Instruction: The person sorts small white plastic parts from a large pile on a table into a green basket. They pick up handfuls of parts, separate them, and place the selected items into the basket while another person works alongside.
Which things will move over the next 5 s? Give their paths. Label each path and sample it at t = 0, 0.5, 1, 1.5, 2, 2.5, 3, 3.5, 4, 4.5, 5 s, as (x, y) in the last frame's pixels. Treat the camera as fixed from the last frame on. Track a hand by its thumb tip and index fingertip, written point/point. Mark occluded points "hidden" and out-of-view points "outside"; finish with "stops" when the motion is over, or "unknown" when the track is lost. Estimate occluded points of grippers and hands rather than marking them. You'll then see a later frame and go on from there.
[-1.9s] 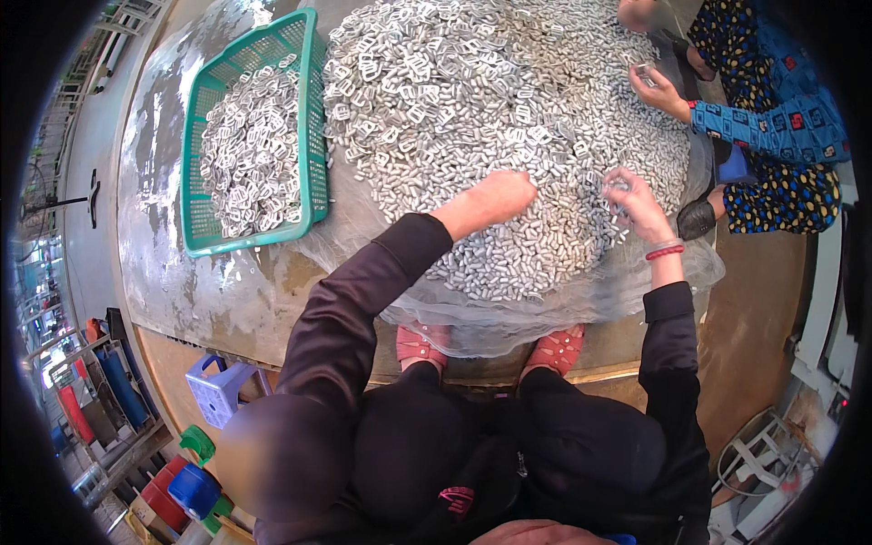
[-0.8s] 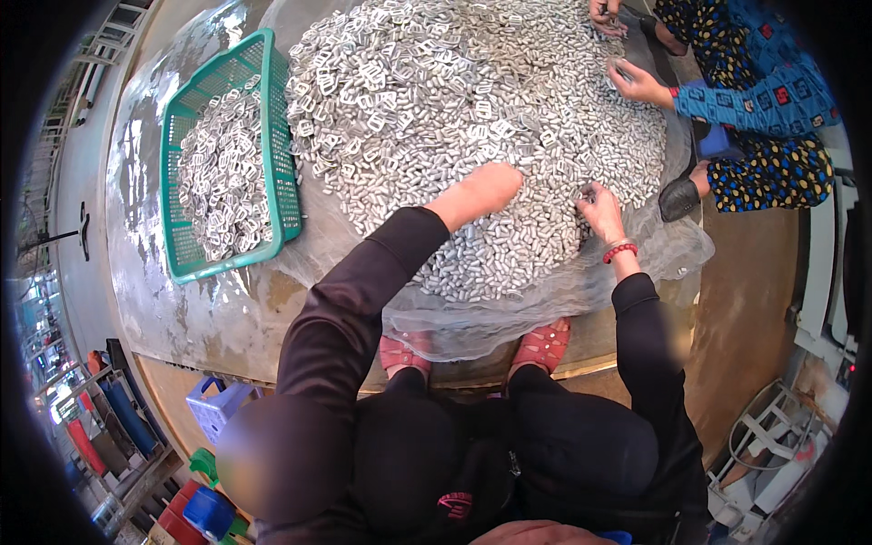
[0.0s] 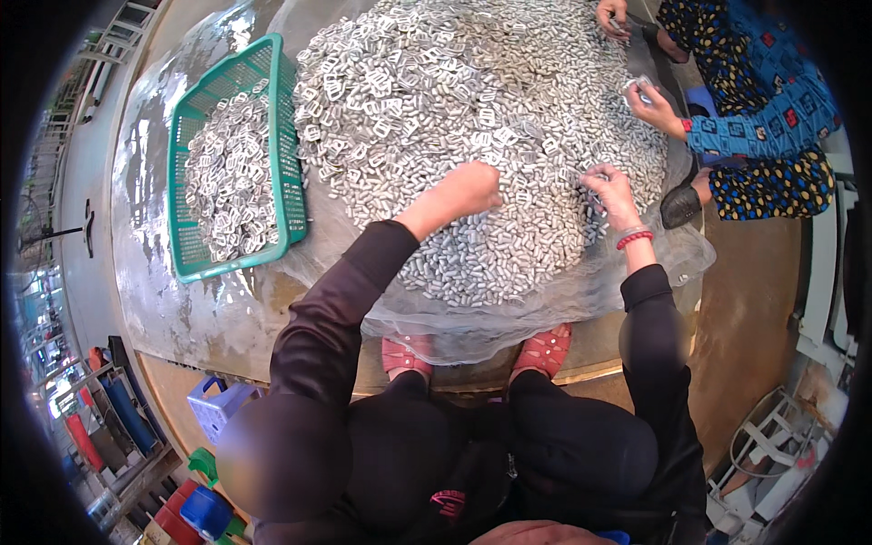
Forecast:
handful of silver-white buckles: (594, 181) (460, 181) (432, 198) hidden hidden hidden hidden hidden hidden hidden hidden
handful of silver-white buckles: hidden hidden hidden hidden hidden hidden (486, 193) (488, 179) (437, 193) (459, 195) (463, 202)
left hand: (498, 201)/(492, 190) (449, 135)/(488, 151) (413, 169)/(431, 160) (188, 172)/(170, 174) (498, 153)/(508, 122) (393, 162)/(403, 169) (449, 170)/(444, 175) (407, 227)/(403, 202) (428, 198)/(452, 175) (452, 198)/(455, 188) (436, 200)/(467, 181)
right hand: (585, 179)/(588, 174) (559, 151)/(555, 137) (457, 191)/(449, 142) (610, 200)/(616, 186) (538, 154)/(529, 131) (548, 167)/(569, 161) (474, 202)/(470, 185) (494, 170)/(479, 150) (497, 194)/(481, 151) (486, 179)/(473, 175) (479, 196)/(469, 192)

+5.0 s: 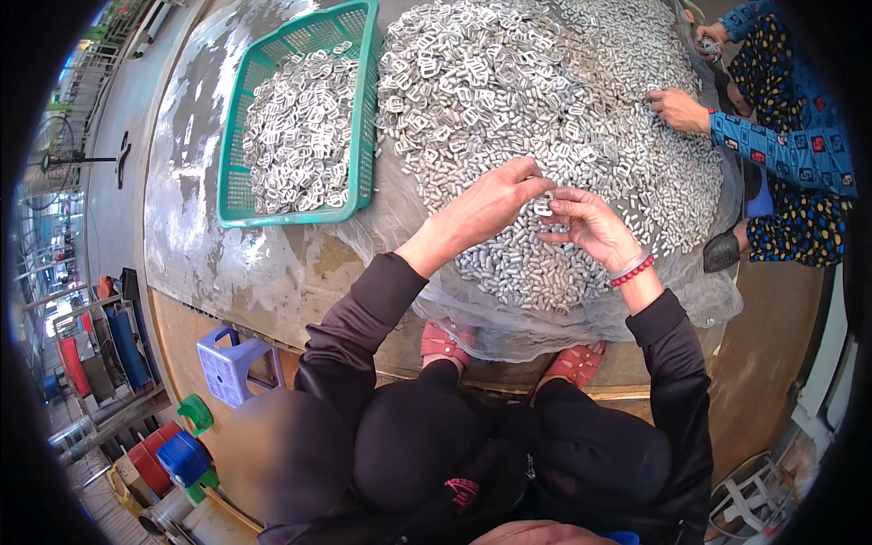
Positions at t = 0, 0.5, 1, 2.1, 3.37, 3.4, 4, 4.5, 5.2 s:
handful of silver-white buckles: (544, 204) (508, 230) hidden hidden hidden hidden (509, 180) hidden hidden
left hand: (521, 197)/(556, 185) (525, 219)/(531, 230) (513, 299)/(516, 291) (571, 193)/(568, 187) (567, 292)/(564, 280) (568, 284)/(561, 272) (516, 137)/(532, 159) (569, 273)/(566, 260) (521, 185)/(512, 162)
right hand: (558, 202)/(547, 197) (628, 178)/(618, 177) (561, 313)/(570, 309) (603, 242)/(591, 242) (585, 225)/(596, 218) (584, 224)/(593, 219) (539, 225)/(540, 212) (590, 218)/(597, 196) (610, 169)/(604, 161)

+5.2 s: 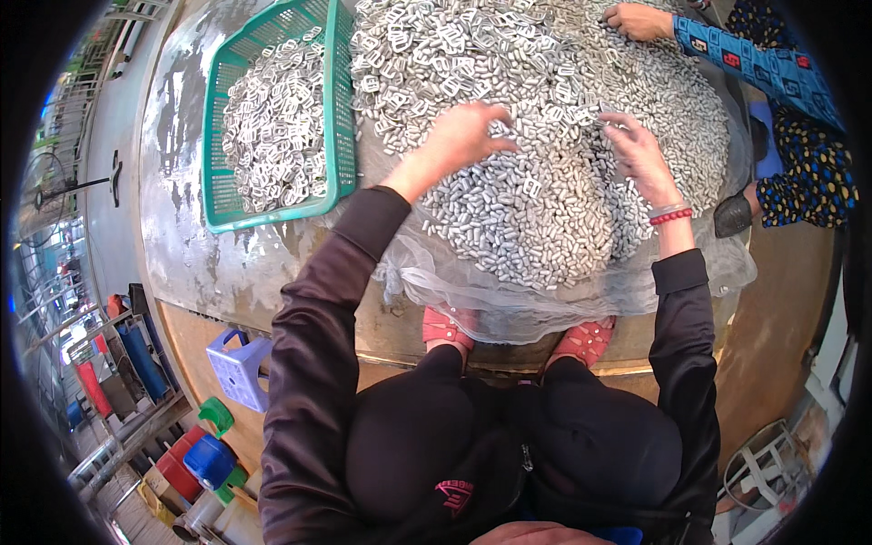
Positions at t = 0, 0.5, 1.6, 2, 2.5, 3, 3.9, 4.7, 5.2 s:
handful of silver-white buckles: hidden hidden hidden (456, 137) (508, 140) (505, 149) (491, 147) (445, 116) (444, 150)
left hand: (513, 155)/(501, 131) (505, 161)/(501, 151) (436, 164)/(416, 150) (462, 144)/(459, 151) (487, 159)/(494, 123) (494, 165)/(489, 151) (482, 155)/(486, 135) (434, 113)/(433, 107) (412, 108)/(456, 108)
right hand: (609, 131)/(601, 123) (642, 139)/(635, 109) (532, 169)/(524, 152) (510, 184)/(526, 177) (513, 127)/(498, 122) (500, 132)/(498, 141) (506, 148)/(507, 148) (479, 107)/(476, 112) (483, 125)/(470, 118)

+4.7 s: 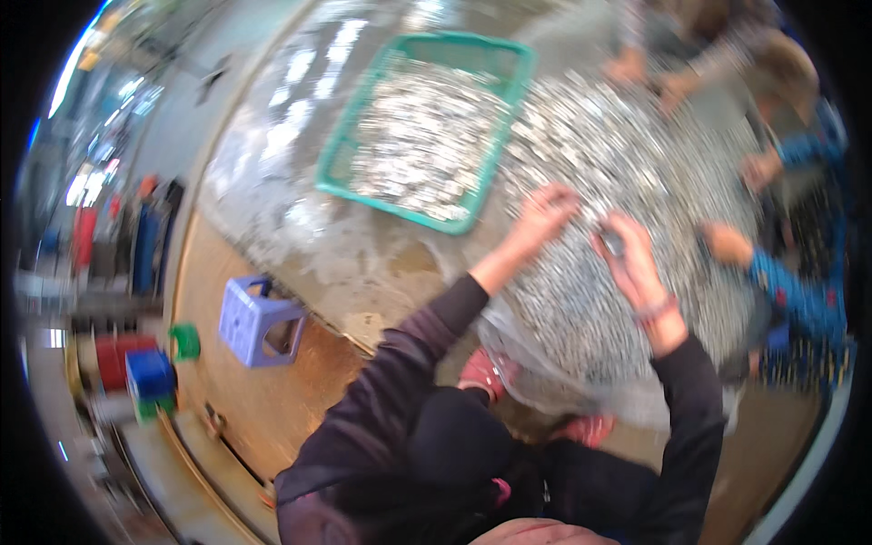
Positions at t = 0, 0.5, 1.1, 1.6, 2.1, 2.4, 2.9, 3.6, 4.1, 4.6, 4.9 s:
handful of silver-white buckles: (583, 213) (567, 236) hidden hidden hidden hidden hidden hidden hidden hidden hidden
handful of silver-white buckles: hidden hidden hidden hidden hidden (524, 183) (557, 206) (600, 238) (572, 236) (606, 252) (597, 246)
small bunch of silver-white buckles: hidden hidden hidden hidden (663, 252) (648, 255) (618, 261) (621, 251) (630, 261) (651, 276) (624, 271)
left hand: (577, 206)/(576, 201) (561, 193)/(589, 210) (460, 106)/(466, 98) (553, 259)/(554, 245) (582, 230)/(572, 229) (529, 159)/(529, 186) (553, 221)/(548, 213) (612, 242)/(607, 239) (582, 231)/(592, 220) (602, 266)/(606, 251) (607, 255)/(608, 246)
right hand: (610, 219)/(606, 221) (612, 234)/(606, 225) (624, 225)/(619, 202) (605, 278)/(605, 269) (663, 245)/(661, 235) (627, 260)/(634, 251) (629, 255)/(623, 246) (616, 250)/(615, 235) (645, 252)/(634, 244) (652, 249)/(633, 240) (614, 262)/(609, 261)

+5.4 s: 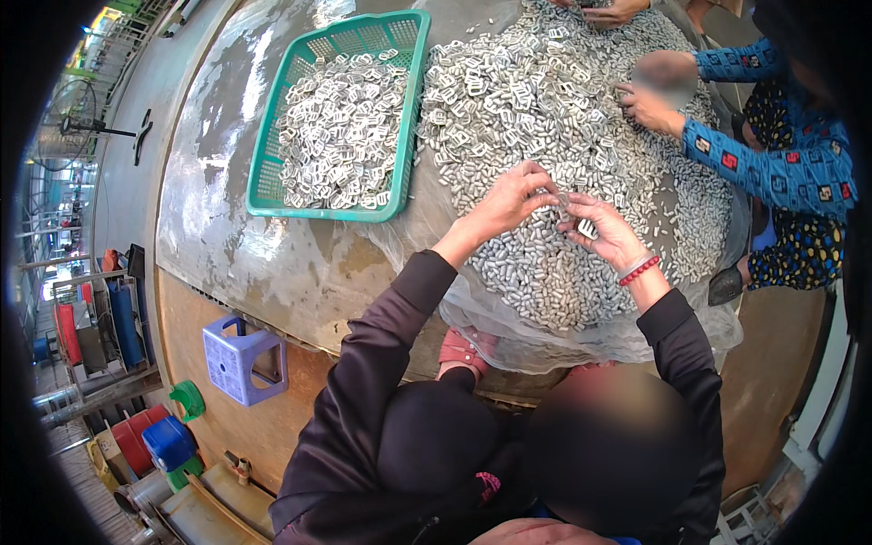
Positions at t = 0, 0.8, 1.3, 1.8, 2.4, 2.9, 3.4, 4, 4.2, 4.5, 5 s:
handful of silver-white buckles: (556, 199) (473, 153) hidden hidden (537, 160) (575, 167) hidden hidden hidden (567, 182) (563, 172)
small bunch of silver-white buckles: (586, 228) (648, 193) (659, 189) (670, 185) (631, 195) hidden hidden hidden (578, 237) (631, 223) (659, 216)
left hand: (556, 205)/(560, 190) (472, 119)/(486, 137) (542, 210)/(531, 201) (574, 181)/(577, 176) (551, 132)/(553, 149) (595, 139)/(605, 158) (587, 173)/(581, 166) (576, 186)/(570, 180) (572, 190)/(572, 190) (575, 201)/(566, 193) (575, 161)/(579, 159)
right hand: (570, 203)/(563, 200) (652, 161)/(645, 172) (569, 205)/(567, 198) (680, 164)/(666, 171) (617, 194)/(624, 196) (605, 220)/(607, 209) (608, 205)/(610, 198) (587, 220)/(586, 204) (576, 243)/(571, 228) (619, 200)/(603, 191) (660, 194)/(645, 192)

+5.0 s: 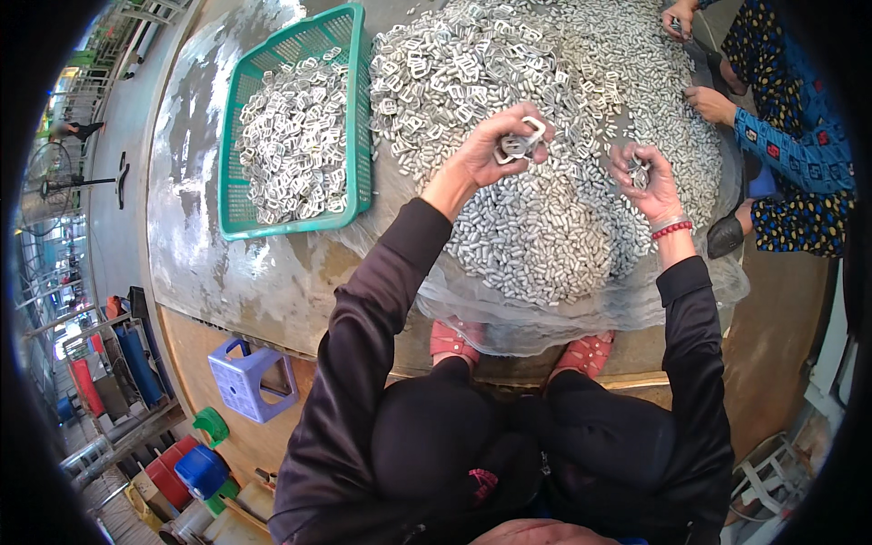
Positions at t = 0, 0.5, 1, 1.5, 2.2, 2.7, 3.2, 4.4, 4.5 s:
handful of silver-white buckles: (519, 142) (580, 182) (511, 157) (526, 176) (381, 131) hidden hidden hidden hidden
small bunch of silver-white buckles: (638, 172) (628, 179) (583, 173) (577, 128) hidden hidden hidden hidden hidden
small bunch of silver-white buckles: hidden hidden hidden hidden hidden hidden (557, 179) (604, 166) (618, 162)
left hand: (530, 127)/(535, 124) (576, 190)/(579, 185) (524, 144)/(526, 145) (509, 128)/(555, 148) (349, 113)/(370, 97) (286, 92)/(279, 79) (513, 174)/(516, 154) (519, 190)/(510, 182) (505, 164)/(504, 167)
right hand: (636, 148)/(618, 148) (619, 148)/(611, 152) (583, 179)/(581, 159) (575, 131)/(578, 127) (595, 104)/(588, 83) (551, 162)/(558, 133) (567, 160)/(551, 142) (608, 159)/(599, 152) (629, 157)/(617, 150)

